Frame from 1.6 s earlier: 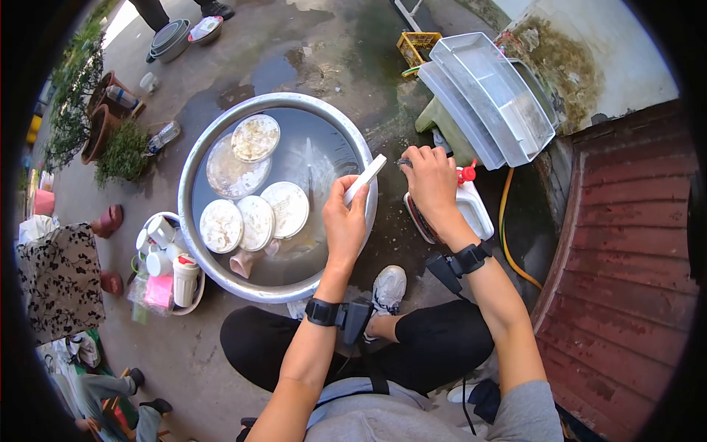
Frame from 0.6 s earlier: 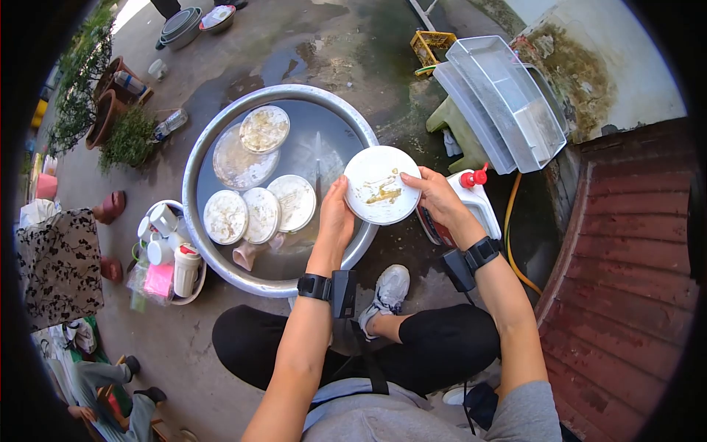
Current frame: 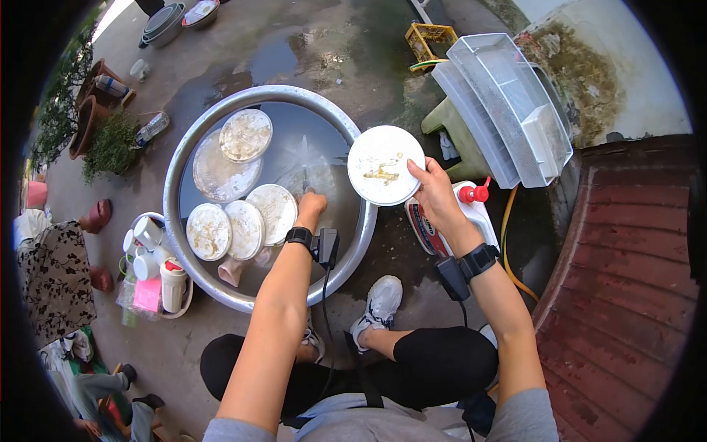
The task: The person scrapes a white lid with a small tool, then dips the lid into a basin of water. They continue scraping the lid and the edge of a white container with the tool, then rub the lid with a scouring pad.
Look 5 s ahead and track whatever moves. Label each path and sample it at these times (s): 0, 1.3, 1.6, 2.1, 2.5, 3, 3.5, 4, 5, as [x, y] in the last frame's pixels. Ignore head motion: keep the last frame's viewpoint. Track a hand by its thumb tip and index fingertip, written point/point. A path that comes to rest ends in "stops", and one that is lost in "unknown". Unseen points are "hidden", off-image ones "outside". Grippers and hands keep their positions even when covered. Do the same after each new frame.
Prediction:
round white lid with yellow-brown stain: [386, 166] [412, 156] [403, 153] [404, 135] [397, 137] [427, 216] [376, 196] [377, 221] [381, 263]
small knife with dark maroon handle: [305, 168] [302, 167] [370, 152] [331, 121] [362, 141] [423, 187] [518, 132] [519, 247] [556, 300]
left hand: [318, 200]/[310, 195] [319, 185]/[321, 189] [391, 165]/[404, 171] [354, 155]/[354, 145] [380, 143]/[373, 142] [399, 227]/[403, 215] [366, 198]/[360, 179] [365, 209]/[356, 181] [377, 246]/[374, 199]
right hand: [409, 160]/[408, 160] [421, 160]/[424, 153] [412, 159]/[414, 154] [421, 144]/[423, 134] [418, 148]/[426, 137] [417, 122]/[411, 133] [490, 132]/[473, 108] [437, 194]/[435, 176] [433, 224]/[435, 219]

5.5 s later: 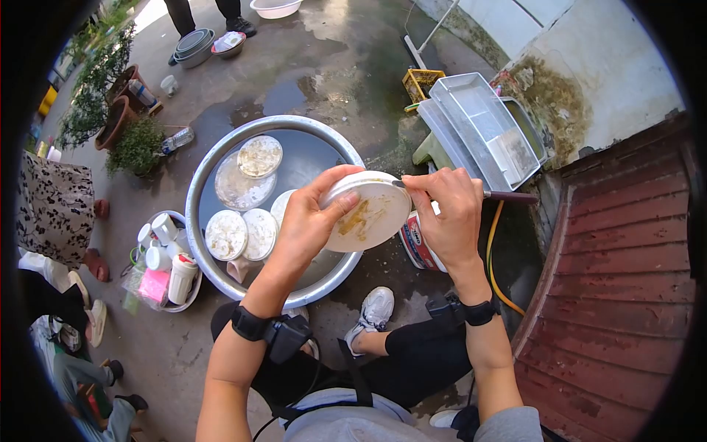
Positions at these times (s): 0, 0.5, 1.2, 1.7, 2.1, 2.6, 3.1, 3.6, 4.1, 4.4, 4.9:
round white lid with yellow-brown stain: [366, 211] [368, 218] [368, 215] [368, 214] [373, 213] [370, 214] [372, 216] [373, 220] stops
small knife with dark maroon handle: [473, 192] [466, 192] [465, 193] [463, 194] [465, 195] [459, 194] [461, 194] [459, 191] [458, 186] stops
left hand: [362, 198]/[363, 175] [367, 203]/[368, 181] [366, 201]/[368, 179] [364, 200]/[365, 178] [370, 199]/[369, 177] [368, 201]/[363, 185] [369, 201]/[365, 185] [373, 206]/[371, 191] [371, 211]/[371, 194] stops
right hand: [408, 190]/[407, 183] [402, 191]/[399, 187] [403, 188]/[402, 183] [406, 189]/[406, 184] [412, 183]/[412, 176] [402, 189]/[400, 183] [406, 190]/[403, 184] [399, 194]/[397, 188] [396, 201]/[392, 194] [388, 201]/[386, 195] [386, 204]/[379, 198]

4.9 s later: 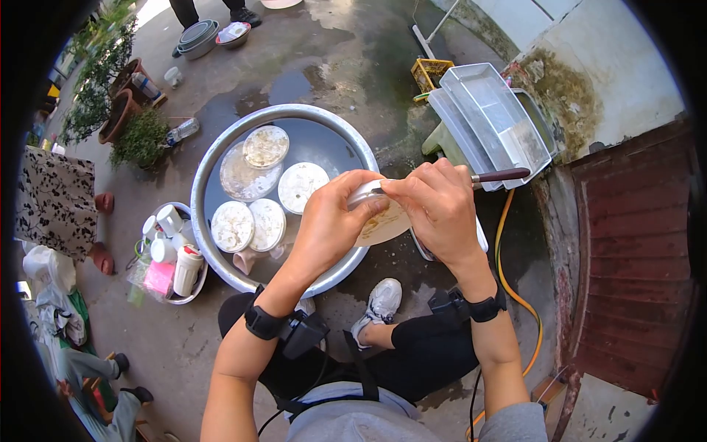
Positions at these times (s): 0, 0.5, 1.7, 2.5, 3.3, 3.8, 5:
round white lid with yellow-brown stain: [377, 211] [378, 211] [383, 205] [384, 205] [386, 209] [386, 208] [385, 195]
small knife with dark maroon handle: [466, 180] [468, 181] [488, 183] [481, 185] [473, 184] [474, 182] [485, 176]
left hand: [382, 203]/[380, 183] [383, 204]/[379, 184] [374, 183]/[376, 160] [378, 191]/[381, 166] [382, 197]/[387, 172] [380, 197]/[386, 172] [380, 194]/[374, 170]
right hand: [396, 194]/[389, 187] [397, 191]/[394, 183] [428, 175]/[429, 168] [419, 180]/[420, 173] [407, 186]/[409, 181] [408, 185]/[410, 180] [426, 171]/[424, 161]

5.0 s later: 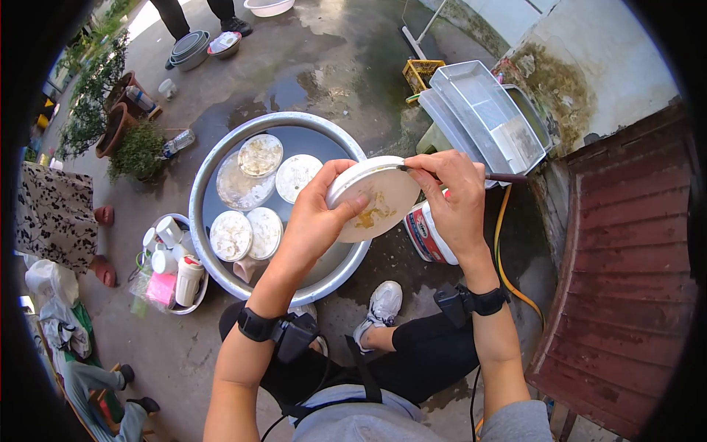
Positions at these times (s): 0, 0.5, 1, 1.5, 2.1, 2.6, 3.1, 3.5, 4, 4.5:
round white lid with yellow-brown stain: [373, 199] [374, 211] [375, 208] [374, 213] [370, 219] [364, 213] [363, 209] [365, 203] [365, 196] [371, 209]
small knife with dark maroon handle: [473, 175] [471, 173] [472, 175] [464, 177] [461, 176] [453, 183] [460, 185] [461, 187] [462, 186] [472, 167]
left hand: [369, 198]/[362, 174] [373, 208]/[372, 188] [372, 206]/[370, 187] [373, 210]/[372, 190] [370, 216]/[369, 195] [369, 205]/[365, 187] [364, 206]/[360, 189] [365, 203]/[357, 189] [364, 197]/[357, 183] [365, 211]/[364, 195]
right hand: [413, 173]/[411, 163] [400, 184]/[398, 178] [407, 181]/[405, 174] [393, 189]/[391, 180] [390, 193]/[387, 187] [377, 199]/[372, 188] [383, 189]/[380, 183] [389, 182]/[389, 176] [388, 181]/[387, 173] [402, 186]/[392, 179]

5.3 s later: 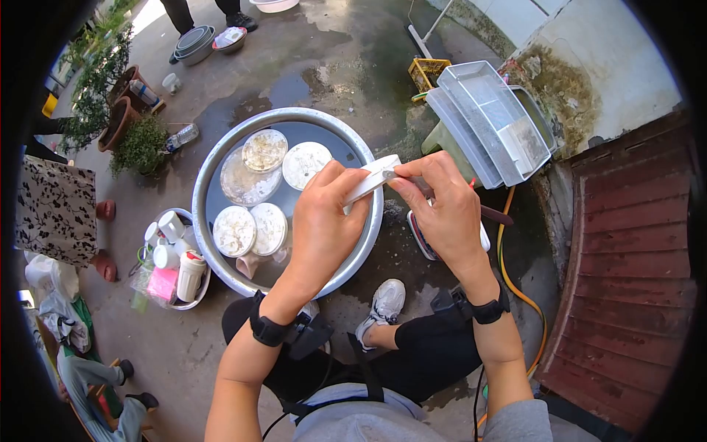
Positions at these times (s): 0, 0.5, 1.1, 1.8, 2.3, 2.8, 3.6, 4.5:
round white lid with yellow-brown stain: [370, 180] [363, 174] [367, 175] [372, 185] [372, 192] [374, 189] [386, 189] [380, 171]

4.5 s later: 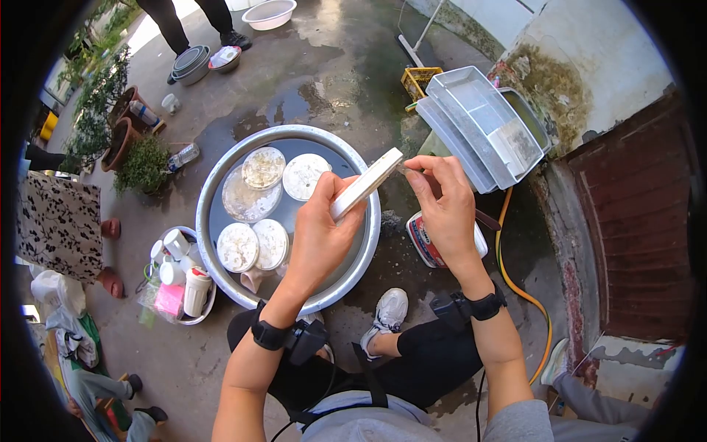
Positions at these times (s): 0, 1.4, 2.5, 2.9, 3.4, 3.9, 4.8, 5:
left hand: [362, 197]/[351, 191] [362, 223]/[378, 182] [369, 216]/[377, 183] stops
right hand: [409, 175]/[411, 163] [404, 169]/[407, 165] [404, 171]/[409, 164] [395, 181]/[398, 174] [396, 180]/[400, 173] unknown

